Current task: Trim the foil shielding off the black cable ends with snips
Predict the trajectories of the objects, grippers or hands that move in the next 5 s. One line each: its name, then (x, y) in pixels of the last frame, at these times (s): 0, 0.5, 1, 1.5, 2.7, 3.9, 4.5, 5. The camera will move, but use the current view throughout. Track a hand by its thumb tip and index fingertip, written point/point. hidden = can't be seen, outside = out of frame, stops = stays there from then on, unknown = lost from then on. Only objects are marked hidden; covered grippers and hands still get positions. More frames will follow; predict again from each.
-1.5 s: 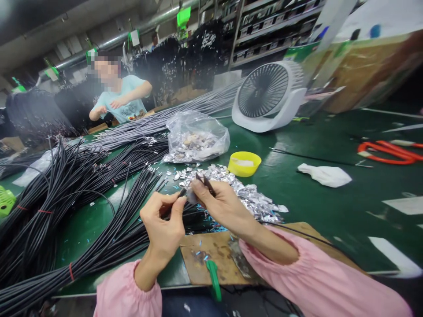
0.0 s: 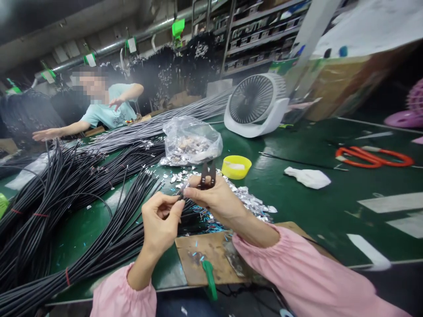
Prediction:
small black snips: (208, 178) (200, 197) (232, 245) hidden outside (292, 306) outside outside
black cable with foil end: (176, 199) (172, 197) (188, 235) outside outside outside outside outside
left hand: (183, 199)/(184, 204) (172, 193)/(174, 200) (197, 234)/(198, 241) unknown
right hand: (178, 190)/(191, 196) (180, 194)/(182, 202) (200, 239)/(196, 246) unknown

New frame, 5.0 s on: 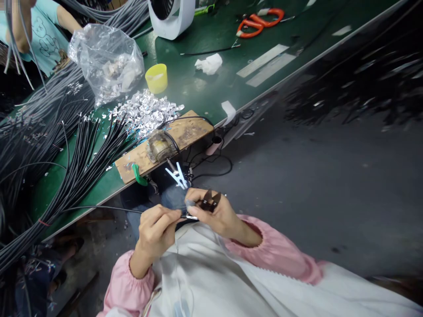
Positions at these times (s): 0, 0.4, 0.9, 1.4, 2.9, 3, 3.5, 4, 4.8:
small black snips: (210, 203) (212, 204) (218, 209) (202, 212) (195, 204) (196, 203) (193, 206) (201, 210) (193, 220)
left hand: (178, 216)/(184, 217) (177, 216)/(184, 216) (176, 211)/(182, 209) (174, 205)/(179, 209) (174, 209)/(177, 208) (174, 209)/(177, 208) (172, 208)/(176, 208) (171, 206)/(174, 206) (165, 204)/(170, 202)
right hand: (186, 207)/(194, 212) (186, 205)/(194, 212) (195, 201)/(202, 212) (184, 202)/(185, 210) (182, 201)/(190, 200) (185, 200)/(191, 199) (179, 199)/(190, 215) (186, 202)/(185, 204) (178, 215)/(177, 220)

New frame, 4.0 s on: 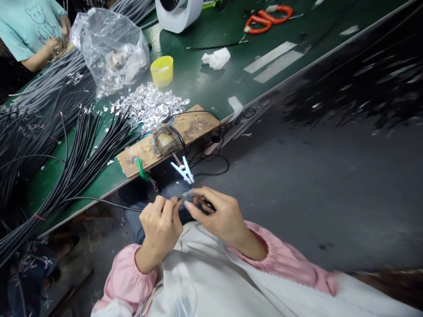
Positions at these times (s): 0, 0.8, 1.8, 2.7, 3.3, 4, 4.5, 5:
small black snips: (206, 205) (198, 215) (206, 200) (200, 199) (194, 190) (198, 212) (196, 197) (200, 195)
black cable with foil end: (134, 210) (133, 212) (134, 205) (135, 208) (135, 202) (134, 214) (134, 213) (134, 203)
left hand: (174, 201)/(177, 201) (168, 199)/(173, 198) (176, 201)/(180, 202) (175, 200)/(177, 200) (178, 207)/(181, 210) (171, 205)/(176, 204) (171, 202)/(176, 203) (184, 207)/(181, 215)
right hand: (190, 197)/(189, 199) (181, 210)/(181, 216) (189, 199)/(191, 195) (187, 194)/(188, 206) (180, 194)/(188, 205) (181, 201)/(183, 212) (177, 194)/(172, 201) (190, 197)/(193, 216)

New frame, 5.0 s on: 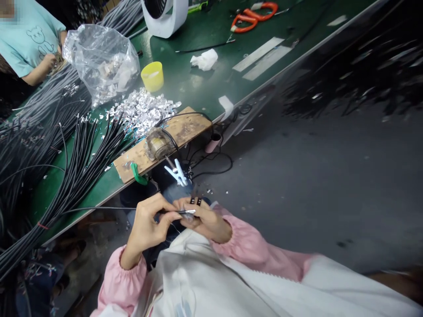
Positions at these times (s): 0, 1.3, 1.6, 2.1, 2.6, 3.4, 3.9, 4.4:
small black snips: (195, 198) (206, 174) (198, 168) (185, 156) (183, 158) (205, 188) (193, 197) (174, 210)
black cable with foil end: (131, 209) (131, 207) (127, 205) (127, 209) (129, 208) (132, 210) (120, 211) (106, 213)
black cable bundle with red band: (43, 226) (43, 226) (43, 226) (43, 226) (43, 226) (43, 226) (41, 240) outside
left hand: (180, 211)/(178, 219) (182, 212)/(175, 221) (179, 200)/(174, 208) (180, 206)/(180, 210) (181, 203)/(180, 205) (185, 214)/(182, 217) (82, 225)/(66, 213) outside
right hand: (184, 201)/(190, 219) (188, 175)/(196, 190) (177, 156)/(161, 178) (172, 156)/(176, 174) (174, 156)/(166, 176) (198, 186)/(193, 202) unknown

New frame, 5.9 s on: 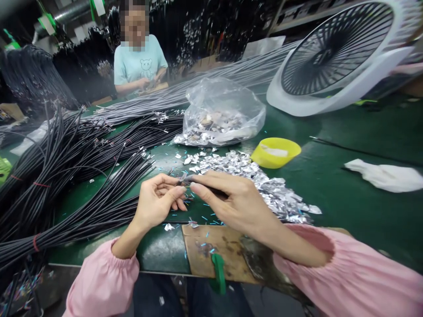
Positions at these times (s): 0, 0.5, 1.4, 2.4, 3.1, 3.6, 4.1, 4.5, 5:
small black snips: (213, 190) (214, 190) (212, 194) (220, 188) (208, 202) (226, 190) (216, 199) (216, 191) (215, 194)
black cable with foil end: (176, 184) (174, 185) (179, 194) (178, 190) (171, 185) (178, 192) (176, 195) (170, 190) (170, 193)
left hand: (195, 187)/(180, 188) (190, 182)/(182, 193) (193, 196)/(196, 206) (187, 189)/(187, 196) (181, 186)/(185, 182) (187, 193)/(191, 187) (188, 191)/(190, 186) (183, 187)/(183, 185) (185, 190)/(185, 187)
right hand: (192, 182)/(183, 182) (193, 183)/(184, 183) (191, 192)/(192, 196) (193, 183)/(193, 192) (193, 194)/(189, 204) (197, 182)/(194, 188) (196, 194)/(191, 199) (193, 186)/(182, 182) (193, 186)/(182, 191)

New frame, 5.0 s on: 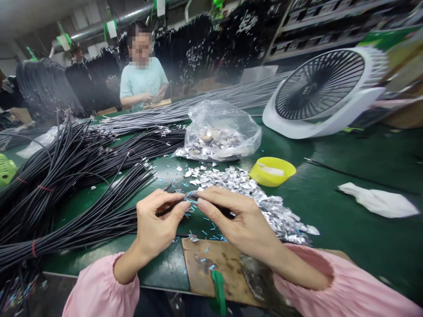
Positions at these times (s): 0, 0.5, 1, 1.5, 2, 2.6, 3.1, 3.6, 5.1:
small black snips: (217, 208) (222, 207) (223, 208) (222, 208) (219, 206) (257, 190) (262, 182) (227, 195) (229, 200)
left hand: (188, 202)/(188, 199) (184, 202)/(179, 201) (183, 202)/(179, 200) (178, 200)/(182, 213) (188, 207)/(188, 212) (185, 203)/(186, 222) (186, 205)/(184, 215) (186, 203)/(189, 214) (180, 197)/(184, 213)
right hand: (196, 199)/(185, 203) (197, 197)/(186, 200) (198, 197)/(189, 203) (200, 198)/(190, 199) (195, 199)/(201, 208) (225, 182)/(225, 198) (218, 175)/(232, 194) (197, 193)/(197, 202) (200, 200)/(194, 192)

